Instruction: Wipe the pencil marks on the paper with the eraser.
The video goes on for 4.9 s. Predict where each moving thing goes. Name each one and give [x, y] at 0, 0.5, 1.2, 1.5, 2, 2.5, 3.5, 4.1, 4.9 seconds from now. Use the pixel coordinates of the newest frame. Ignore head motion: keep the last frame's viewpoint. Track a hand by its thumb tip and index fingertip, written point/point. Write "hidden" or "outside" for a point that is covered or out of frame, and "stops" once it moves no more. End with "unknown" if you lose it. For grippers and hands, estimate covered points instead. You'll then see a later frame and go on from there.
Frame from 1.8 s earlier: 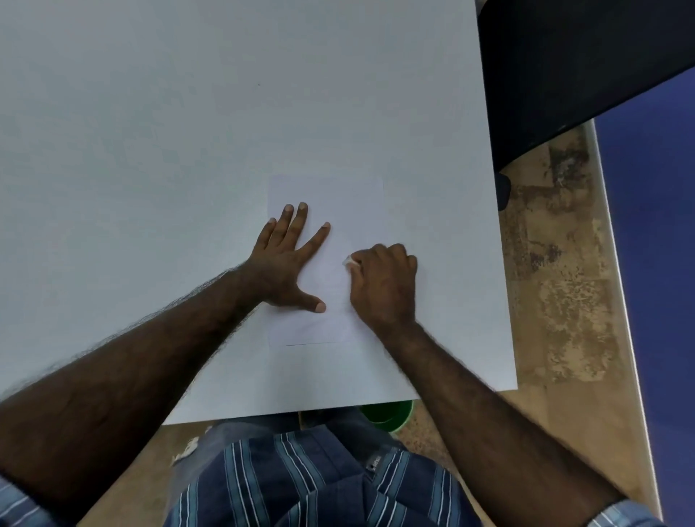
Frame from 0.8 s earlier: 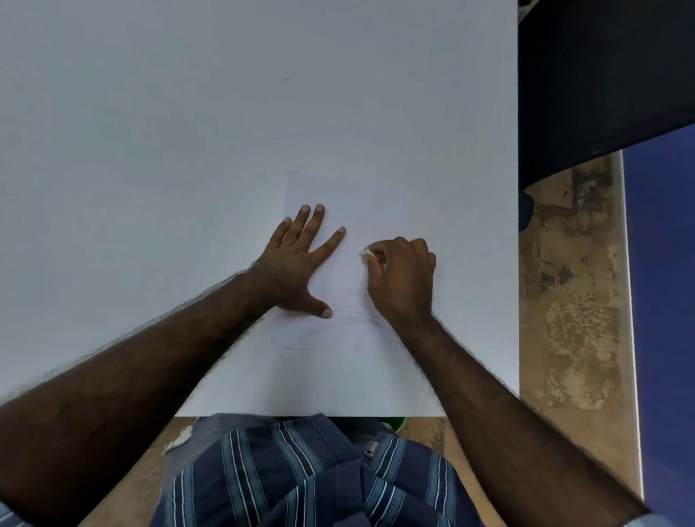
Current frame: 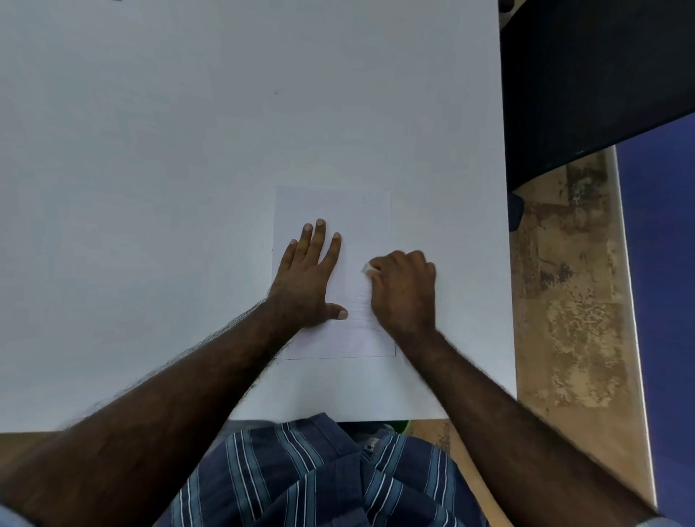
small white eraser: [369, 268] [369, 266] [386, 276] [369, 299] [370, 295] [369, 287] [357, 286] [363, 266] [373, 256]
left hand: [350, 311]/[334, 229] [349, 312]/[340, 232] [352, 309]/[347, 239] [368, 313]/[354, 242] [367, 315]/[357, 237] [367, 315]/[358, 237] [371, 313]/[356, 238] [368, 313]/[344, 235] [367, 314]/[345, 236]
right hand: [381, 271]/[377, 272] [380, 268]/[377, 271] [390, 277]/[392, 278] [377, 304]/[374, 298] [380, 305]/[377, 296] [377, 295]/[379, 287] [364, 287]/[362, 284] [375, 268]/[372, 267] [384, 259]/[382, 260]

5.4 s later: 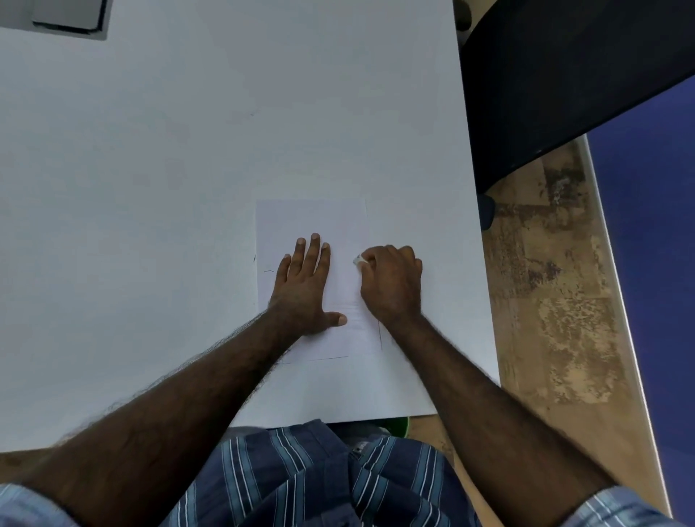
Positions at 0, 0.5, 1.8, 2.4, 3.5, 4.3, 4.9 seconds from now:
small white eraser: [359, 261] [354, 284] [279, 317] [291, 313] [326, 300] [315, 305] [309, 306]
left hand: [349, 315]/[324, 242] [293, 339]/[279, 276] [286, 354]/[268, 274] [286, 352]/[268, 273] [289, 350]/[286, 287] stops
right hand: [368, 264]/[365, 266] [362, 287]/[359, 290] [282, 320]/[285, 315] [295, 317]/[297, 313] [335, 304]/[334, 306] [324, 306]/[324, 305] [318, 309]/[316, 308]

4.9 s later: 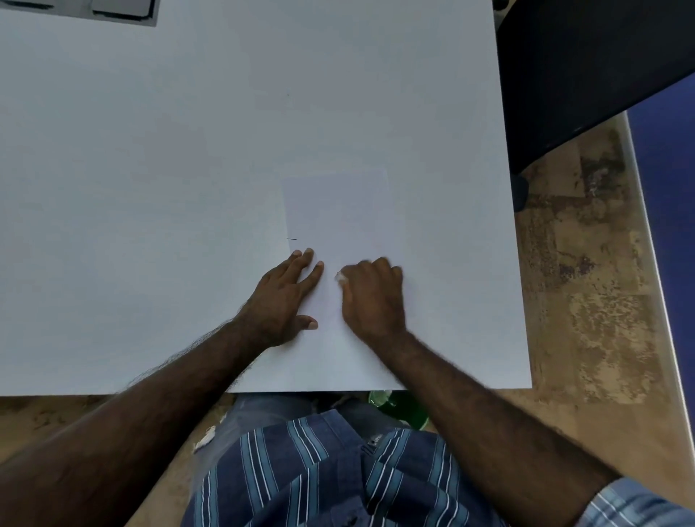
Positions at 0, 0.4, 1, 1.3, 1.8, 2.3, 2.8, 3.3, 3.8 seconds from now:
small white eraser: [341, 277] [346, 269] [357, 260] [332, 299] [325, 326] [325, 319] [336, 307] [348, 294] [358, 278]
right hand: [349, 280]/[347, 279] [355, 271]/[354, 272] [365, 266]/[364, 267] [339, 300]/[337, 296] [331, 327]/[331, 323] [331, 322]/[332, 316] [342, 310]/[343, 308] [355, 297]/[355, 298] [367, 281]/[365, 283]

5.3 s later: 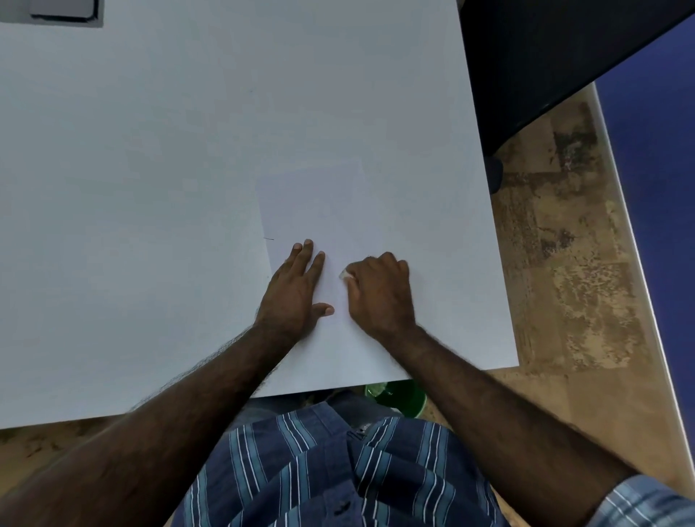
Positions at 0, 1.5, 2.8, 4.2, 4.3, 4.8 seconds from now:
small white eraser: [345, 275] [326, 293] [364, 277] [356, 259] [362, 244] [364, 240]
left hand: [333, 305]/[316, 248] [334, 305]/[313, 250] [349, 305]/[339, 239] stops
right hand: [353, 277]/[352, 278] [332, 301]/[332, 291] [373, 279]/[369, 277] [366, 262]/[365, 259] [375, 247]/[372, 247] [375, 243]/[373, 244]

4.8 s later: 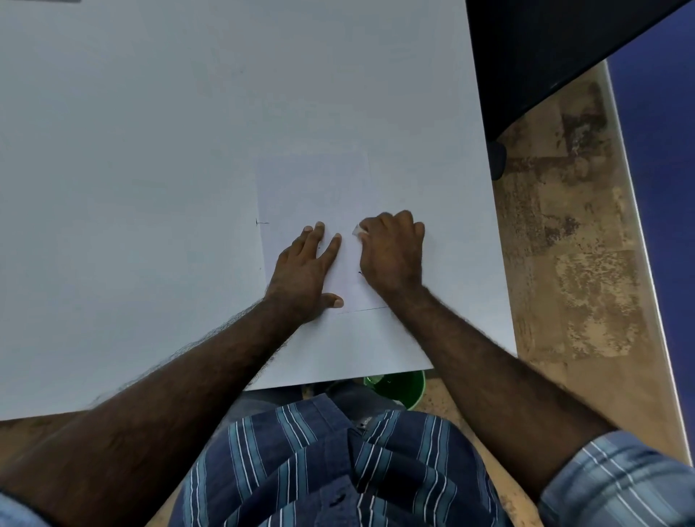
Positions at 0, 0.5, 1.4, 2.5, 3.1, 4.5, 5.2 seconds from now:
small white eraser: [359, 230] [361, 239] [371, 270] [372, 268] [347, 283] [351, 277] [374, 279]
left hand: [344, 299]/[334, 229] [344, 299]/[334, 229] [355, 302]/[347, 229] [355, 301]/[352, 231] [357, 301]/[352, 231] [357, 301]/[343, 227] [355, 301]/[344, 226]
right hand: [370, 233]/[368, 234] [371, 241]/[370, 241] [381, 273]/[378, 268] [380, 272]/[380, 270] [355, 284]/[353, 279] [357, 284]/[356, 276] [383, 283]/[379, 279]

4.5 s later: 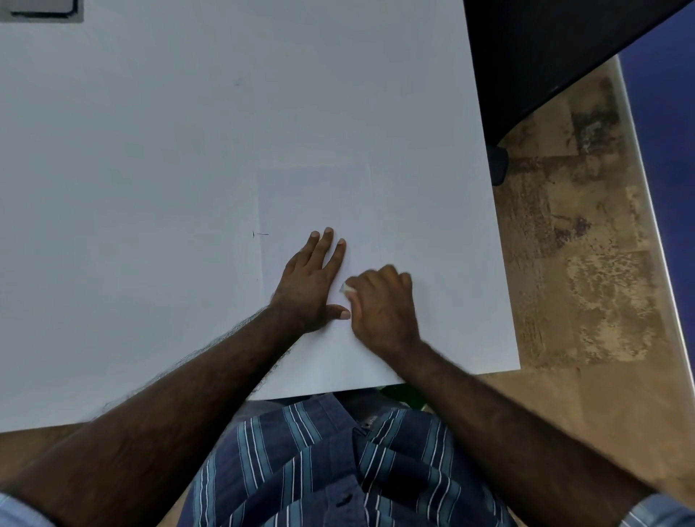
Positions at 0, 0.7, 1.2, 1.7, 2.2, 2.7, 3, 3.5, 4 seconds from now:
small white eraser: [347, 288] [371, 290] [362, 307] [370, 308] [376, 289] [349, 288] [364, 258] [347, 280] [355, 227]
left hand: [354, 312]/[339, 237] [352, 312]/[340, 237] [352, 312]/[350, 242] [351, 312]/[349, 242] [353, 312]/[342, 236] [353, 311]/[331, 236] [352, 311]/[331, 236] [343, 302]/[323, 221] [340, 302]/[319, 217]
right hand: [354, 295]/[352, 287] [380, 294]/[376, 289] [366, 310]/[368, 307] [373, 309]/[376, 306] [381, 293]/[380, 289] [356, 291]/[352, 287] [374, 260]/[371, 260] [352, 281]/[352, 279] [365, 229]/[363, 230]

